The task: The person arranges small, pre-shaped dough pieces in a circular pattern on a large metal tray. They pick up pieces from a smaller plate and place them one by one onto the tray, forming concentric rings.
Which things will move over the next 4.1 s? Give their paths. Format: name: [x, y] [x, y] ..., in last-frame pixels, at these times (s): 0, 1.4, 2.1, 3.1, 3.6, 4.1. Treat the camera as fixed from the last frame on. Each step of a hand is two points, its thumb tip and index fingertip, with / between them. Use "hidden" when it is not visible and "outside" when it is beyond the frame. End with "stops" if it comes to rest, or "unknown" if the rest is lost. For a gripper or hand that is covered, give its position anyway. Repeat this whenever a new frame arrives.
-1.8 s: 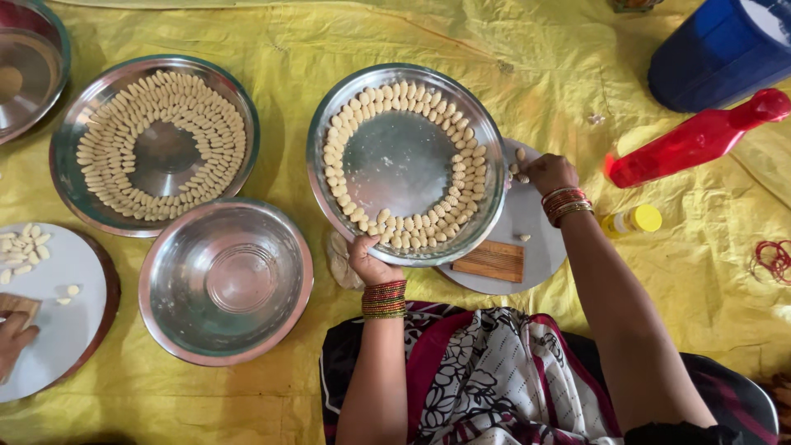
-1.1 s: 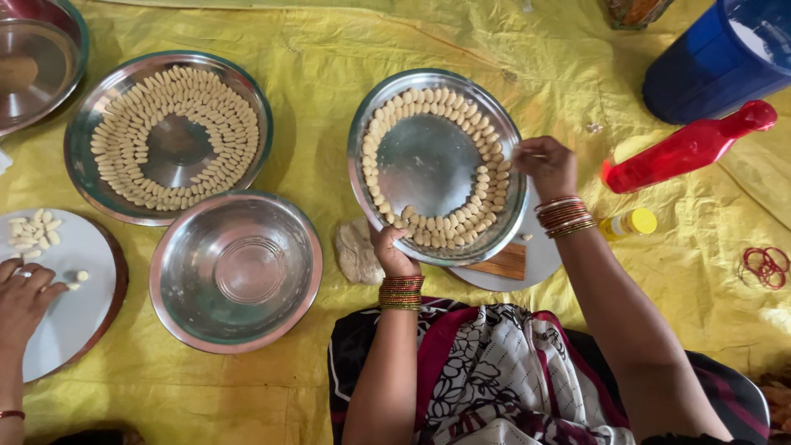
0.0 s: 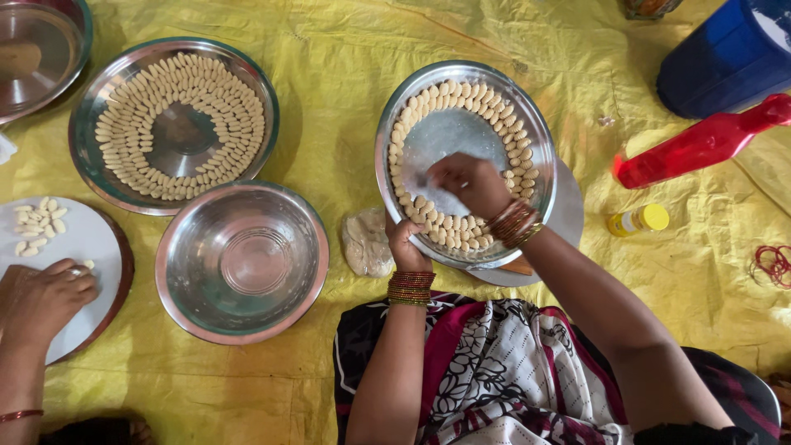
steel tray with a narrow ring of dough pieces: [465, 164] [425, 157] [443, 155] [446, 156] [444, 156] [405, 151]
small oval dough piece: hidden [518, 159] [433, 169] [421, 177] [416, 194] hidden
left hand: [416, 224]/[403, 186] [386, 224]/[375, 196] [401, 222]/[383, 188] [404, 221]/[387, 185] [403, 222]/[384, 186] [378, 224]/[362, 195]
right hand: [434, 181]/[430, 174] [519, 154]/[526, 152] [444, 167]/[438, 159] [426, 178]/[424, 177] [429, 195]/[423, 185] [535, 155]/[531, 145]

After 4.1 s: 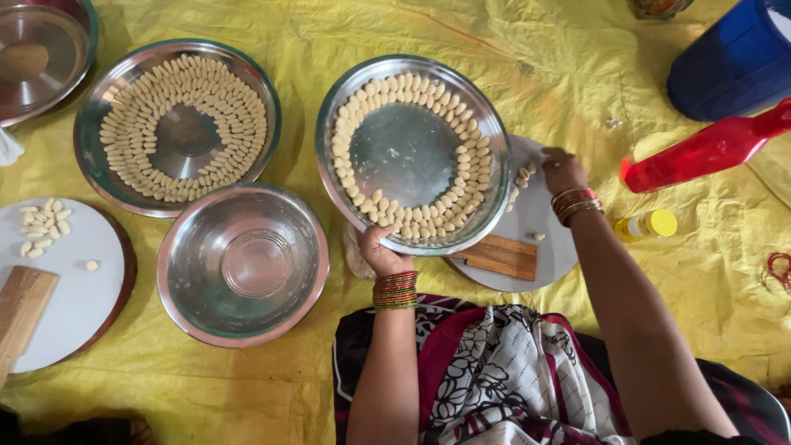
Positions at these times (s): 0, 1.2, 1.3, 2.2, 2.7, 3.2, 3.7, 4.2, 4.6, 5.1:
steel tray with a narrow ring of dough pieces: [413, 155] [465, 169] [466, 169] [463, 169] [456, 168] [464, 171] [464, 170] [463, 172] [464, 170] [401, 154]
small oval dough piece: [543, 158] [426, 181] [418, 186] [421, 185] [444, 197] [425, 180] [411, 189] [412, 193] [413, 191] hidden
left hand: [384, 228]/[369, 198] [418, 231]/[403, 189] [418, 232]/[403, 189] [414, 231]/[400, 190] [410, 231]/[393, 191] [417, 231]/[404, 187] [418, 230]/[406, 187] [419, 229]/[407, 190] [416, 228]/[402, 189] [373, 227]/[353, 199]
right hand: [547, 157]/[544, 147] [435, 185]/[430, 175] [425, 189]/[420, 180] [450, 179]/[443, 159] [452, 202]/[450, 185] [425, 183]/[425, 173] [414, 189]/[411, 182] [417, 193]/[410, 187] [436, 177]/[428, 163] [545, 195]/[544, 182]

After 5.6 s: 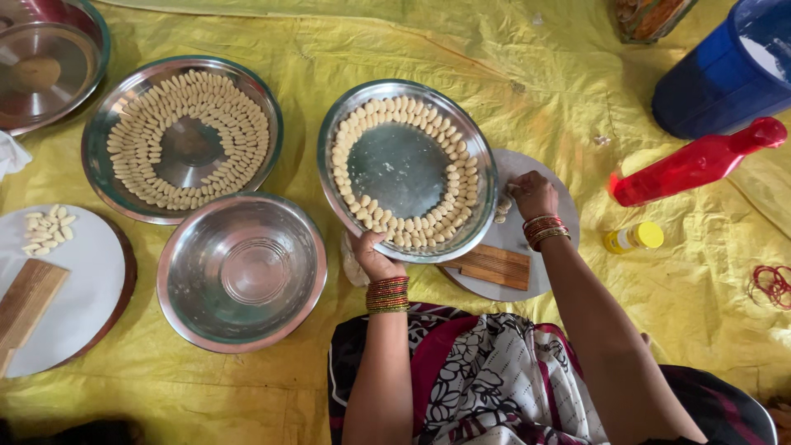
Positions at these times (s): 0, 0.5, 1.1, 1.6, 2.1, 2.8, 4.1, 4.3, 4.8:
steel tray with a narrow ring of dough pieces: [408, 171] [445, 177] [490, 195] [486, 194] [485, 197] [486, 196] [407, 171] [419, 172] [438, 178]
small oval dough piece: [510, 187] [511, 151] [433, 195] [432, 195] [431, 194] [433, 193] hidden hidden hidden
left hand: [379, 236]/[357, 204] [406, 235]/[384, 200] [432, 241]/[429, 205] [431, 240]/[425, 203] [433, 242]/[429, 206] [433, 242]/[429, 205] [379, 236]/[362, 210] [391, 236]/[371, 209] [406, 235]/[385, 201]
right hand: [514, 189]/[518, 183] [517, 158]/[517, 142] [443, 198]/[431, 187] [441, 195]/[431, 189] [435, 197]/[431, 190] [438, 195]/[435, 191] [515, 195]/[517, 189] [516, 193]/[519, 189] [536, 195]/[533, 186]

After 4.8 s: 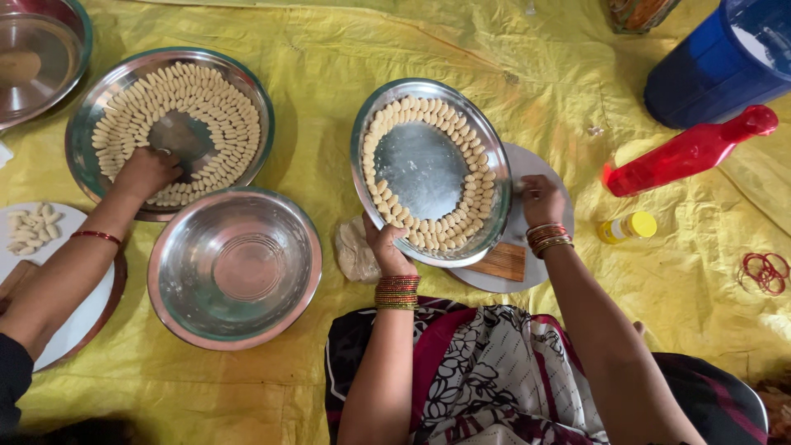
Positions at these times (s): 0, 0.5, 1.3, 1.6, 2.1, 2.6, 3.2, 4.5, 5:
steel tray with a narrow ring of dough pieces: [430, 172] [473, 186] [479, 190] [454, 179] [384, 161] [400, 165] [467, 179] [461, 179] [406, 162]
small oval dough piece: [519, 187] [469, 161] [424, 180] hidden hidden hidden hidden hidden hidden
small oval dough piece: hidden hidden hidden hidden [511, 194] [518, 181] [424, 166] [396, 169] [396, 169]
left hand: [398, 230]/[377, 196] [418, 234]/[408, 195] [425, 233]/[420, 198] [409, 229]/[392, 194] [364, 230]/[344, 209] [376, 231]/[357, 207] [420, 239]/[402, 198] [416, 237]/[399, 199] [378, 230]/[361, 204]
right hand: [528, 188]/[526, 180] [481, 168]/[476, 157] [442, 180]/[436, 168] [530, 162]/[525, 147] [519, 200]/[516, 187] [522, 185]/[522, 175] [433, 172]/[428, 160] [494, 166]/[490, 149] [528, 208]/[527, 198]

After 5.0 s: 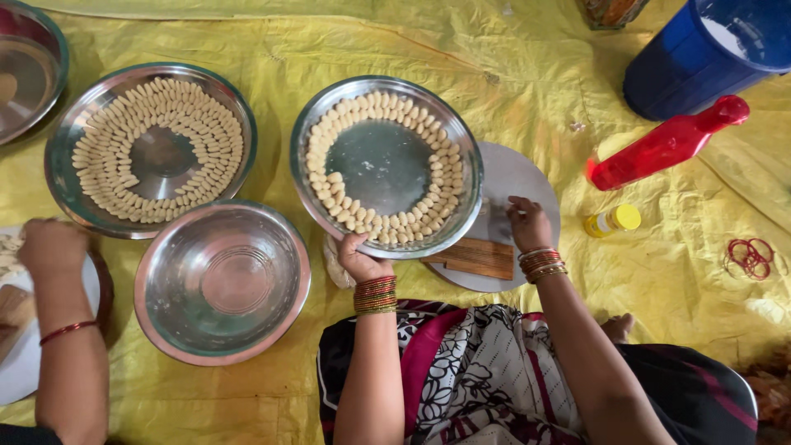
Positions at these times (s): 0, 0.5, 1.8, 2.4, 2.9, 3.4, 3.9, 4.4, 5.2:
steel tray with a narrow ring of dough pieces: [387, 167] [375, 167] [472, 198] [469, 195] [409, 169] [371, 169] [415, 173] [468, 194] [467, 195]
small oval dough piece: hidden [480, 200] [398, 176] [331, 171] [331, 171] [331, 171] [331, 171] hidden hidden
small oval dough piece: hidden hidden hidden hidden hidden hidden [498, 174] [409, 165] [408, 166]
left hand: [361, 236]/[344, 210] [351, 237]/[335, 214] [414, 245]/[407, 205] [411, 243]/[407, 205] [374, 236]/[357, 205] [348, 239]/[334, 218] [383, 240]/[360, 208] [407, 245]/[405, 208] [408, 245]/[402, 207]
right hand: [512, 207]/[510, 198] [481, 202]/[485, 203] [437, 174]/[425, 166] [434, 172]/[428, 150] [538, 195]/[537, 173] [477, 217]/[480, 209] [513, 175]/[515, 165] [436, 165]/[424, 155] [429, 164]/[427, 153]

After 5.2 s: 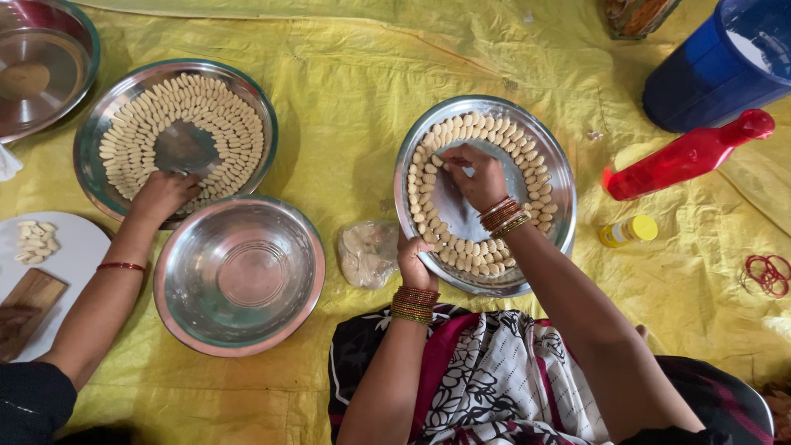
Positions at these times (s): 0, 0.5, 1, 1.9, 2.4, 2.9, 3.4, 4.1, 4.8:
steel tray with a narrow ring of dough pieces: [484, 195] [450, 174] [388, 162] [419, 167] [477, 186] [481, 191] [480, 191] [415, 166] [385, 166]
small oval dough piece: [438, 161] [355, 156] [355, 156] [355, 156] [355, 156] hidden hidden hidden hidden
small oval dough piece: hidden hidden [494, 201] [554, 176] [452, 159] [437, 153] [435, 155] [349, 150] [349, 150]
left hand: [425, 243]/[420, 206] [398, 237]/[391, 208] [361, 236]/[356, 216] [393, 238]/[373, 208] [426, 246]/[413, 206] [431, 247]/[414, 204] [429, 245]/[416, 204] [387, 234]/[370, 203] [366, 235]/[352, 213]
right hand: [448, 164]/[446, 153] [554, 178]/[555, 168] [503, 209]/[502, 196] [545, 165]/[543, 156] [460, 154]/[458, 153] [449, 154]/[447, 150] [444, 156]/[442, 150] [530, 185]/[524, 171] [484, 212]/[491, 207]

